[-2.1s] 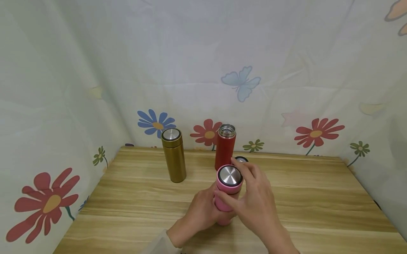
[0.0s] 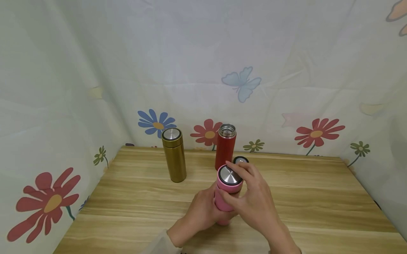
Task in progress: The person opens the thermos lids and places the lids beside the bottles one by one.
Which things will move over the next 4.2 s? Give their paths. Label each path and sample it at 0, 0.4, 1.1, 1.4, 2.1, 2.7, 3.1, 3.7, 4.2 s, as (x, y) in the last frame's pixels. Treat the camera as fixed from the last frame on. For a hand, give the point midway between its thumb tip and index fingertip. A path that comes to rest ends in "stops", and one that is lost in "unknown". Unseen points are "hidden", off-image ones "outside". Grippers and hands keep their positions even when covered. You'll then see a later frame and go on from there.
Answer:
pink thermos lid: (230, 179) (230, 179) (229, 179) (229, 179) (230, 178) (230, 175) (233, 172) (241, 172) (246, 173)
right hand: (217, 176) (219, 178) (219, 175) (219, 176) (219, 175) (220, 172) (223, 169) (232, 169) (238, 168)

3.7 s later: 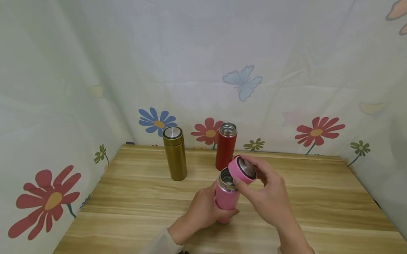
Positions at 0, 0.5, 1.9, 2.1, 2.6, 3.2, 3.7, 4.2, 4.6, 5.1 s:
pink thermos lid: (242, 170) (247, 171) (253, 191) (252, 194) (252, 201) (249, 208) stops
left hand: (229, 194) (229, 195) (226, 195) (225, 197) (223, 201) stops
right hand: (233, 167) (239, 167) (248, 188) (247, 191) (245, 197) (240, 205) stops

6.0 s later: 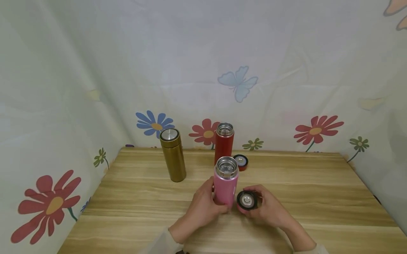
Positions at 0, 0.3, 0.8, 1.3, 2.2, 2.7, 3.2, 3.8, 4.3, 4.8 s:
pink thermos bottle: (225, 185) (225, 179) (226, 172) (224, 167) (225, 164) stops
pink thermos lid: (247, 202) (248, 198) (248, 189) (247, 183) (245, 180) stops
left hand: (222, 191) (223, 185) (223, 177) (222, 172) (221, 168) (220, 168) (220, 168) (220, 168) (220, 168) (215, 171)
right hand: (239, 199) (239, 194) (239, 186) (240, 180) (237, 177) stops

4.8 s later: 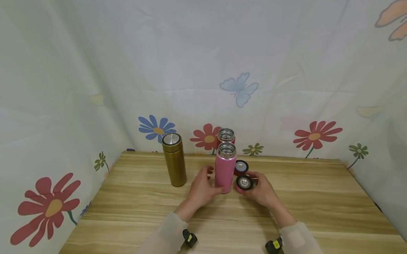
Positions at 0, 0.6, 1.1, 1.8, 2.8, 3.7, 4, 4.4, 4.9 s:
left hand: (216, 176) (208, 178) (201, 181) (192, 183) (170, 176) (169, 163) (169, 160) (173, 158) (174, 158)
right hand: (239, 181) (239, 178) (236, 181) (223, 187) (197, 184) (187, 169) (184, 166) (179, 163) (179, 162)

